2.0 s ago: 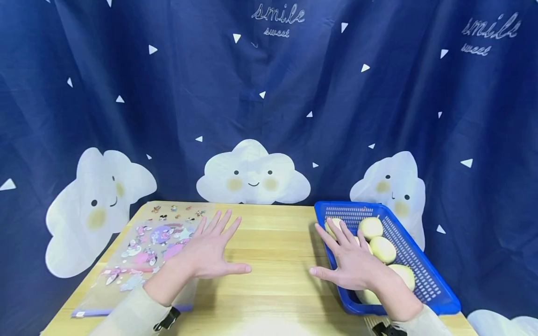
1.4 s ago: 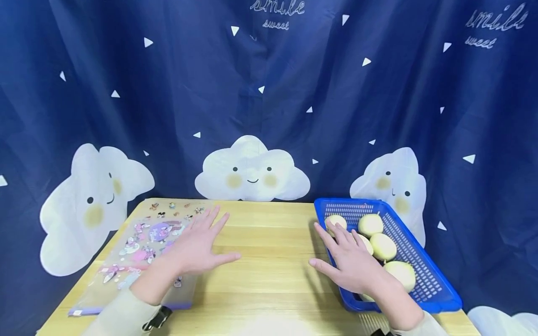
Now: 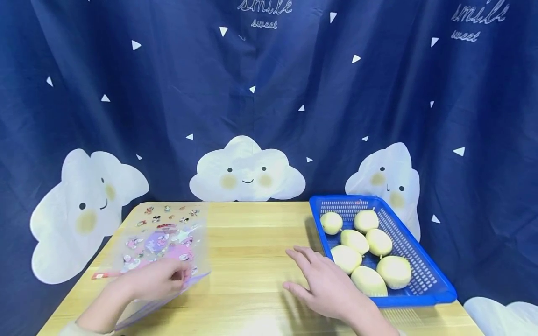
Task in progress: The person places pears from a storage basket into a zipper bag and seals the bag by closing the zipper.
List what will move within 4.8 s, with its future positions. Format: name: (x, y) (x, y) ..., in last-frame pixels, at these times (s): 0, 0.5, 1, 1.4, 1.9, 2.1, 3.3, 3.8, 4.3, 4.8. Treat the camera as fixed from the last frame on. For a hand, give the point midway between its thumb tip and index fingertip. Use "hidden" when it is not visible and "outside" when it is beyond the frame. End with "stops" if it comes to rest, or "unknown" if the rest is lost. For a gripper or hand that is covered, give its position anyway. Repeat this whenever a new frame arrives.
clear cartoon-print bag with purple zipper: (160, 261) (207, 273) (248, 248) (249, 240) (252, 230) stops
left hand: (182, 287) (241, 232) (263, 204) (265, 207) (229, 204) (234, 202) (251, 199) (254, 201) stops
right hand: (282, 267) (277, 253) (265, 228) (266, 215) (300, 213) (299, 211) (311, 198) (331, 209) (326, 225) (327, 221)

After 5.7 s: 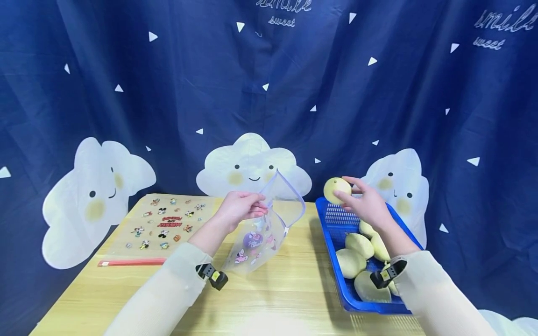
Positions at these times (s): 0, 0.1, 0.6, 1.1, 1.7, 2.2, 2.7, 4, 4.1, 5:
clear cartoon-print bag with purple zipper: (262, 229) (262, 229) (262, 229) (261, 232) (260, 232) (255, 235) stops
pale yellow pear: (337, 190) (331, 188) (299, 185) (288, 200) (266, 239) (265, 241) stops
pale yellow pear: (359, 245) (359, 245) (359, 245) (359, 245) (359, 245) (359, 245) (359, 245) (357, 245) (356, 245) (349, 202)
right hand: (337, 185) (332, 181) (298, 178) (283, 196) (297, 185) (339, 190) (358, 202) unknown

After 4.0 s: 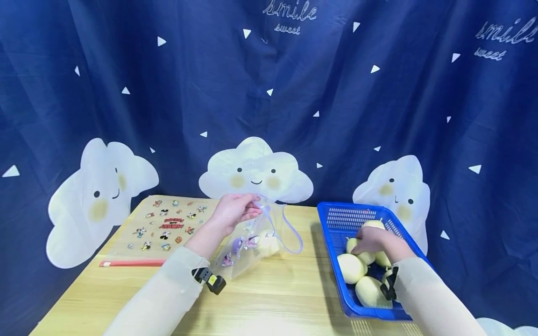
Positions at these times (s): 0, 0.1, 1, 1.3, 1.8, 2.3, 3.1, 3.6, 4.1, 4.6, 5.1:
clear cartoon-print bag with purple zipper: (256, 238) (256, 238) (255, 238) (255, 238) (258, 235) (261, 233) (266, 226) (265, 229) stops
pale yellow pear: (267, 245) (267, 244) (267, 244) (267, 244) (266, 242) (264, 244) (251, 249) stops
pale yellow pear: (359, 249) (359, 249) (353, 206) (336, 199) (300, 203) (285, 211) (273, 238) stops
pale yellow pear: (383, 257) (383, 257) (383, 257) (383, 257) (383, 257) (383, 257) (383, 257) (383, 257) (378, 253) (374, 250) (370, 224)
left hand: (257, 199) (257, 199) (256, 198) (258, 196) (265, 194) (271, 194) (263, 179) (262, 182) stops

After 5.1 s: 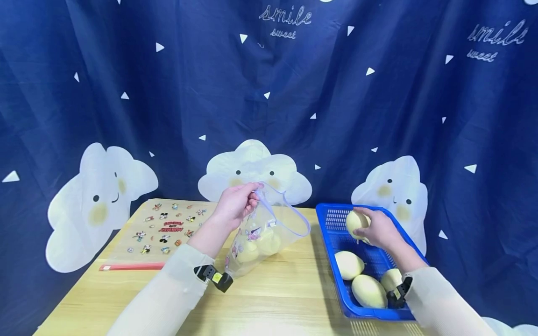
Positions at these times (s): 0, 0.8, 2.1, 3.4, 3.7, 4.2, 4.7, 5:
clear cartoon-print bag with purple zipper: (263, 232) (262, 232) (253, 232) stops
pale yellow pear: (247, 252) (247, 252) (233, 256) stops
pale yellow pear: (268, 243) (268, 243) (256, 249) stops
pale yellow pear: (359, 223) (325, 195) (244, 231) hidden hidden hidden hidden hidden
left hand: (261, 188) (259, 187) (250, 187) stops
right hand: (355, 222) (324, 195) (306, 186) (366, 221) (366, 226) (367, 230) unknown

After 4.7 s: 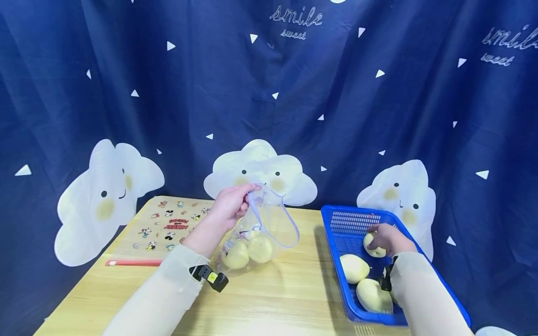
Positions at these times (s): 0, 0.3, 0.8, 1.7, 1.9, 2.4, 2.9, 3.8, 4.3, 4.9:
clear cartoon-print bag with purple zipper: (256, 231) (257, 232) (257, 232) (257, 231) (257, 231) (255, 232) (254, 233) (254, 233) (281, 230) (284, 243)
pale yellow pear: (375, 237) (374, 237) (368, 211) (313, 192) (298, 197) (272, 213) (268, 228) (270, 230) hidden hidden
left hand: (256, 189) (256, 189) (255, 189) (253, 189) (253, 189) (251, 188) (247, 187) (250, 192) (254, 208) (238, 209)

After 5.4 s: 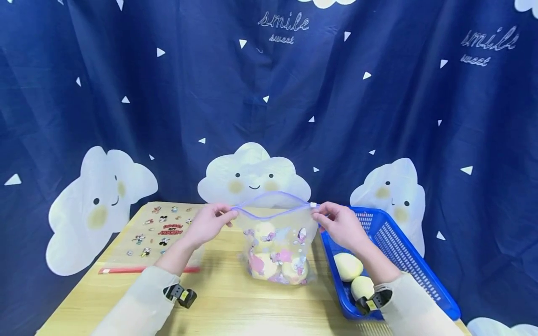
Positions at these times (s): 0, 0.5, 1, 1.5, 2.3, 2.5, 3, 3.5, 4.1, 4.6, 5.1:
left hand: (234, 215) (224, 209) (223, 207) (225, 216) (293, 210) (310, 214) (318, 221) (302, 220) (265, 217) (238, 216) (220, 215)
right hand: (313, 217) (317, 226) (322, 216) (323, 223) stops

